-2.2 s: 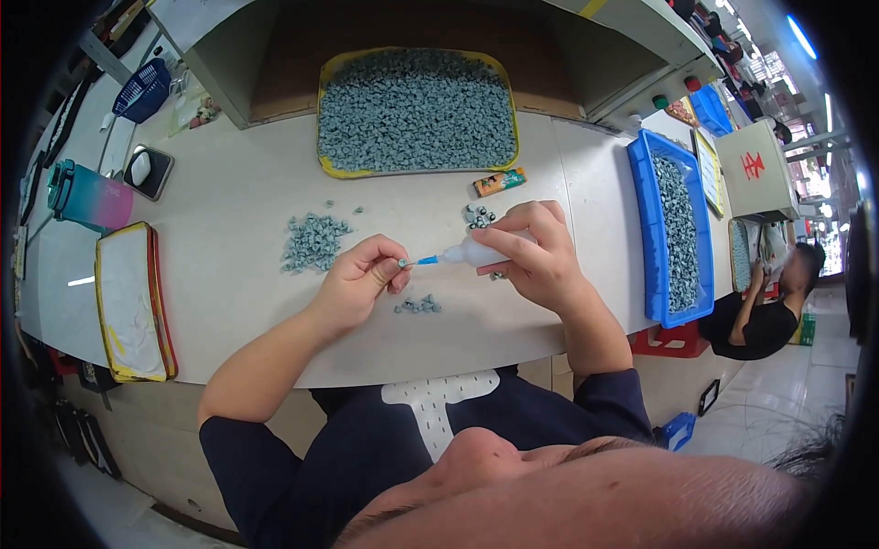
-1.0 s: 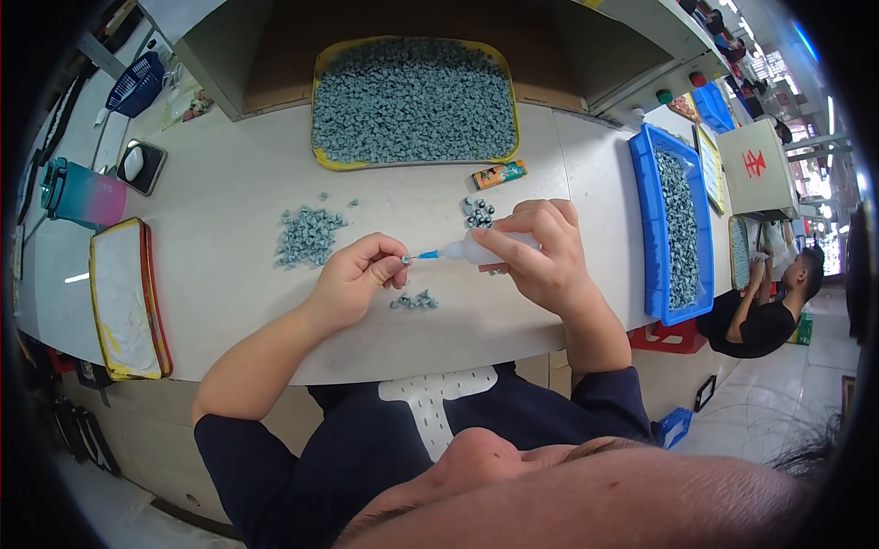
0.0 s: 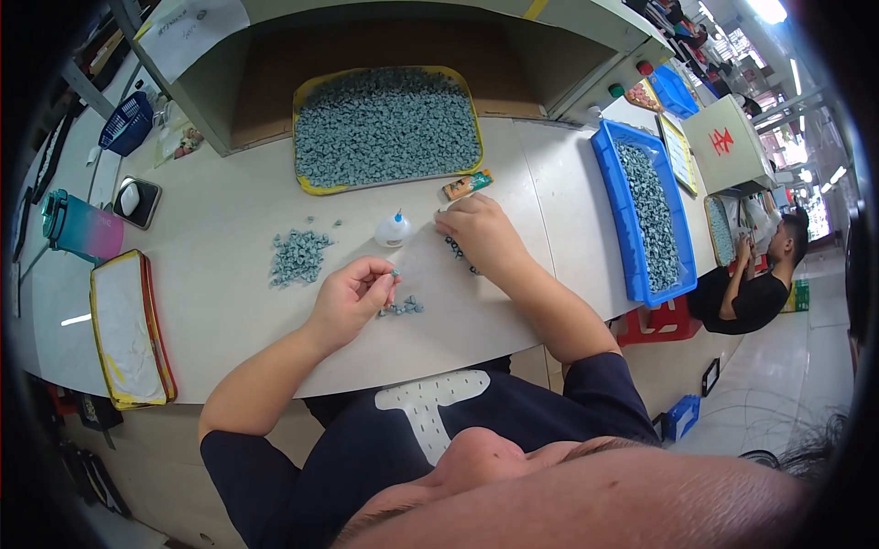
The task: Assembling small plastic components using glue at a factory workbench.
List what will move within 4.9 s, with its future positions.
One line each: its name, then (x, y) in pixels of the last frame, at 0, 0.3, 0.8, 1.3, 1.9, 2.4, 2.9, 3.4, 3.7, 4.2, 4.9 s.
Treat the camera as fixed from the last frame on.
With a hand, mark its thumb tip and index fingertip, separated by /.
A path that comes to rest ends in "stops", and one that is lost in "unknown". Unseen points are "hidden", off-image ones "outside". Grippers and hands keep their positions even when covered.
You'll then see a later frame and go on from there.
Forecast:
white glue bottle with blue nozzle: (393, 231) (393, 231) (393, 231) (393, 231) (393, 231) (393, 231) (393, 231) (435, 234) (442, 231) (432, 240) (430, 242)
small grey-green plastic piece: hidden hidden hidden hidden hidden hidden hidden (363, 228) (366, 251) stops
left hand: (388, 279)/(394, 278) (389, 278)/(397, 276) (399, 280)/(404, 275) (390, 283)/(393, 278) (380, 289)/(384, 273) (373, 290)/(374, 279) (342, 248)/(334, 243) (359, 237)/(356, 224) (367, 259)/(354, 247) (355, 252)/(345, 243) (359, 256)/(350, 247)
right hand: (446, 228)/(443, 214) (445, 223)/(442, 214) (420, 269)/(419, 258) (412, 278)/(411, 268) (402, 283)/(398, 270) (392, 278)/(387, 265) (402, 234)/(407, 207) (416, 252)/(424, 214) (435, 242)/(431, 208) (431, 248)/(415, 219) (430, 250)/(413, 220)

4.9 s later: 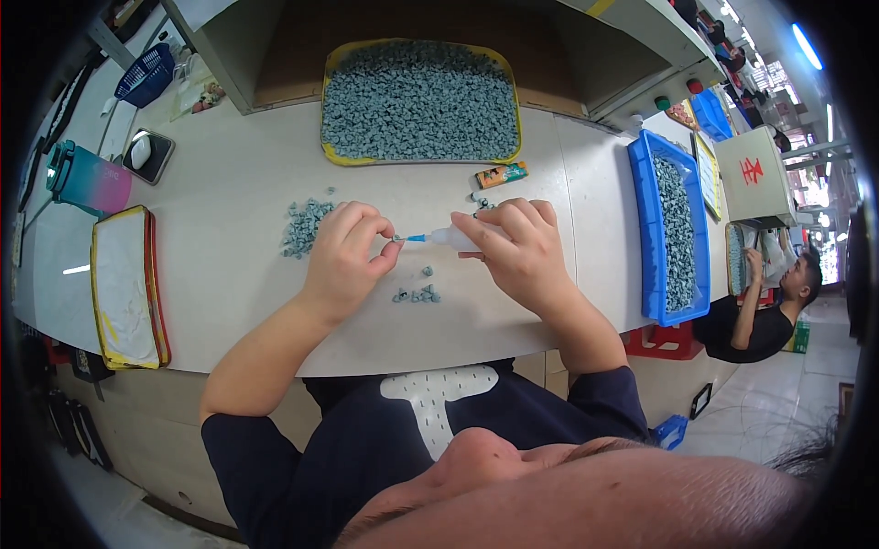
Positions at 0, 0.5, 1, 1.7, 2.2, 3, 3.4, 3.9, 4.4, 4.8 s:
white glue bottle with blue nozzle: (466, 237) (437, 213) stops
small grey-green plastic piece: (396, 237) (405, 244) (416, 267) (434, 273) (427, 266) (416, 277) (415, 282) (424, 277) (421, 281) (419, 284)
small dark-rimmed plastic cap: hidden hidden hidden hidden (432, 261) (419, 275) (416, 282) (427, 277) (422, 281) (419, 284)
left hand: (391, 246)/(384, 235) (409, 254)/(404, 241) (428, 276)/(421, 264) (436, 285)/(437, 270) (434, 281)/(429, 270) (408, 286)/(402, 274) (408, 291)/(401, 279) (418, 287)/(410, 273) (417, 291)/(408, 281) (378, 249)/(381, 239)
right hand: (472, 250)/(461, 216) (438, 241)/(448, 191) (480, 205)/(482, 197) (461, 260)/(461, 248) (447, 271)/(448, 260) (430, 285)/(421, 279) (430, 289)/(418, 287) (432, 286)/(436, 267) (468, 259)/(467, 236) (456, 229)/(454, 189)

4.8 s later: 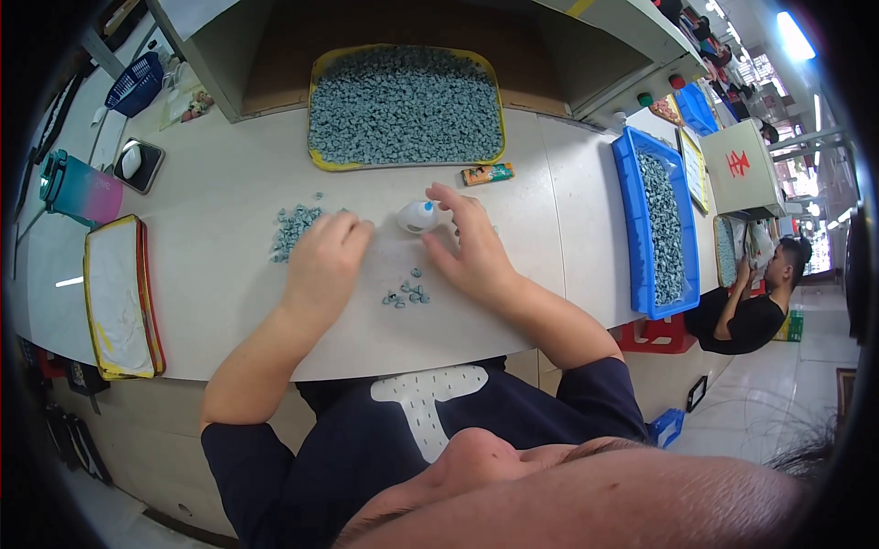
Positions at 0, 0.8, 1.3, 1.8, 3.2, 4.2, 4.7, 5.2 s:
white glue bottle with blue nozzle: (418, 217) (449, 231) (454, 221) (451, 221) (453, 227) (419, 208) stops
small grey-green plastic piece: hidden hidden (387, 235) (384, 232) (389, 240) (400, 255) (408, 264) (409, 263)
left hand: (366, 250)/(367, 240) (384, 247)/(401, 250) (378, 238)/(390, 228) (377, 234)/(380, 229) (382, 238)/(387, 238) (393, 253)/(398, 253) (400, 261)/(405, 262) (401, 260)/(410, 261)
right hand: (440, 229)/(436, 190) (449, 252)/(447, 211) (474, 229)/(454, 203) (473, 227)/(451, 203) (474, 233)/(446, 215) (460, 222)/(455, 204) (460, 225)/(456, 214) (422, 258)/(418, 247)

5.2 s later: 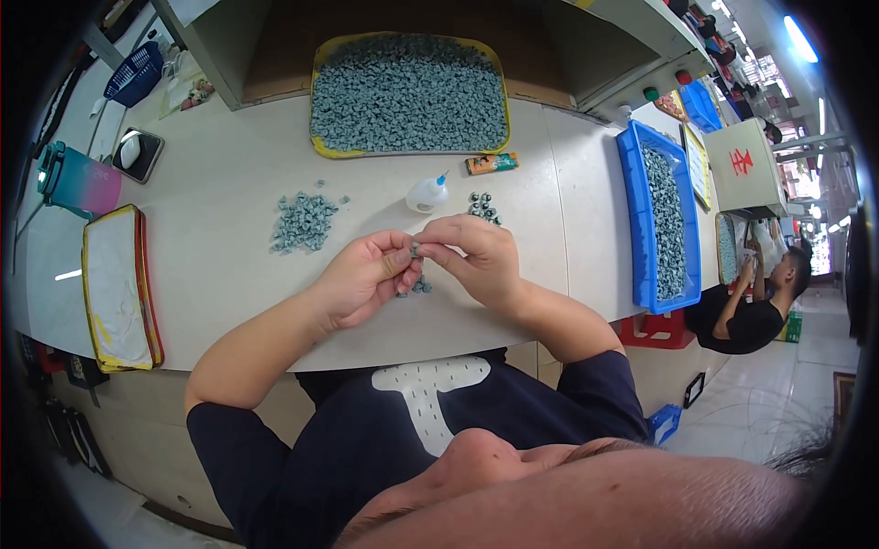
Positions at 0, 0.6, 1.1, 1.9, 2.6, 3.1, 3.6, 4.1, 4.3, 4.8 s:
small grey-green plastic piece: (413, 251) (414, 278) (285, 195) (179, 271) hidden hidden hidden hidden hidden (353, 346)
small dark-rimmed plastic cap: (416, 247) (326, 250) hidden hidden hidden hidden hidden hidden hidden (403, 350)
left hand: (406, 248)/(414, 249) (403, 272)/(410, 271) (270, 199)/(285, 193) (169, 268)/(184, 276) (155, 302)/(160, 294) (209, 270)/(221, 262) (230, 283)/(238, 283) (238, 324)/(247, 328) (263, 340)/(271, 340) (338, 345)/(346, 342)
right hand: (426, 247)/(423, 235) (425, 247)/(417, 235) (329, 282)/(320, 270) (410, 387)/(407, 374) (464, 359)/(465, 346) (509, 327)/(505, 321) (526, 353)/(522, 340) (502, 359)/(501, 339) (482, 352)/(479, 327) (420, 340)/(412, 333)

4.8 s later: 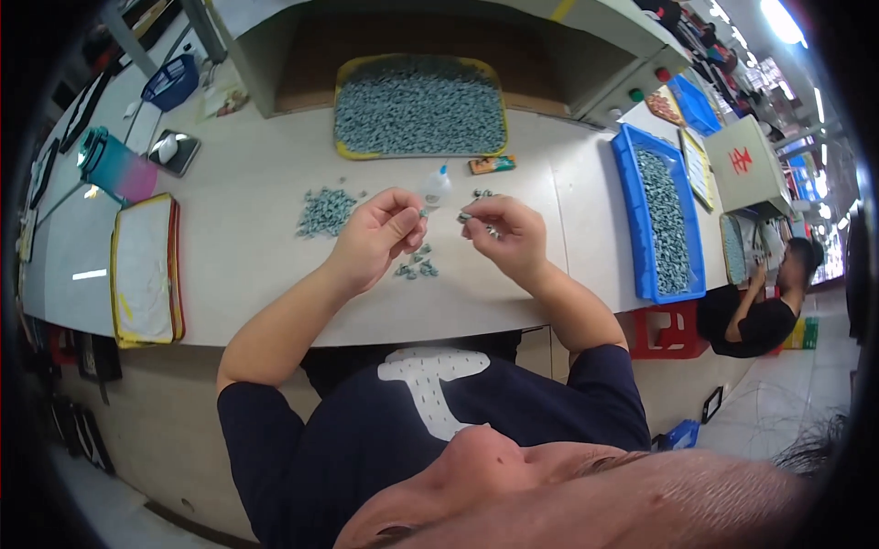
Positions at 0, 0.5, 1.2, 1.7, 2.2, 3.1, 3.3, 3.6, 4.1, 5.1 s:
small grey-green plastic piece: (423, 211) (404, 228) (383, 217) (377, 244) (404, 219) (407, 205) (411, 201) (415, 203) (416, 202) (380, 168)
small dark-rimmed plastic cap: (463, 217) hidden hidden (667, 138) (413, 217) (410, 204) (414, 201) (417, 203) (418, 202) (380, 168)
left hand: (412, 209)/(417, 210) (401, 219)/(406, 220) (372, 218)/(379, 221) (373, 241)/(380, 242) (395, 216)/(400, 218) (401, 206)/(395, 199) (403, 205)/(399, 195) (404, 207)/(402, 196) (405, 208)/(405, 194) (342, 175)/(347, 167)
right hand: (474, 221)/(468, 211) (739, 145)/(732, 113) (695, 187)/(692, 166) (679, 166)/(655, 146) (418, 220)/(419, 212) (413, 209)/(416, 202) (418, 206)/(421, 198) (420, 210)/(425, 202) (423, 210)/(425, 194) (463, 163)/(456, 162)

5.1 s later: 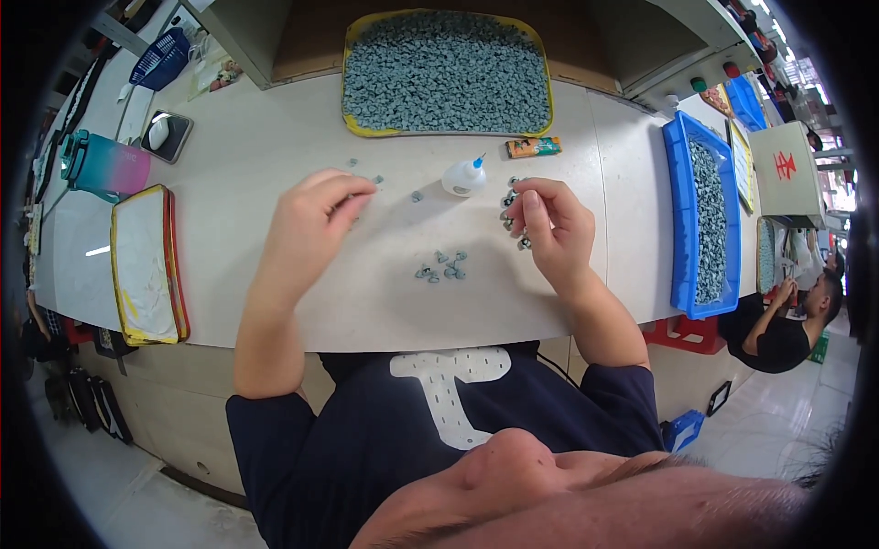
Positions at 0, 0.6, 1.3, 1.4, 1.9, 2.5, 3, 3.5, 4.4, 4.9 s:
white glue bottle with blue nozzle: (464, 177) (464, 177) (499, 196) (511, 212) (486, 217) (467, 211) (488, 191) (457, 195) (460, 207) (460, 207)
small grey-green plastic piece: (416, 196) (429, 242) (424, 238) (423, 238) (421, 235) (421, 235) (421, 235) hidden hidden hidden
small dark-rimmed plastic cap: (416, 196) (429, 242) (424, 238) (423, 238) (421, 235) (421, 235) (421, 235) hidden hidden hidden
small grey-green plastic piece: (420, 273) (420, 273) (414, 242) (413, 237) (408, 212) (397, 206) (397, 202) (416, 216) (421, 237) (433, 245)
left hand: (365, 205)/(370, 195) (413, 269)/(422, 252) (428, 266)/(429, 261) (430, 253)/(431, 254) (396, 204)/(404, 214) (385, 195)/(395, 207) (386, 194)/(394, 206) (401, 206)/(413, 214) (407, 226)/(422, 238) (416, 233)/(431, 243)
right hand: (527, 195)/(516, 191) (518, 212)/(511, 207) (474, 221)/(492, 177) (484, 233)/(502, 187) (486, 237)/(489, 201) (472, 227)/(465, 195) (485, 209)/(485, 175) (458, 212)/(458, 172) (513, 204)/(512, 195) (515, 194)/(516, 182)

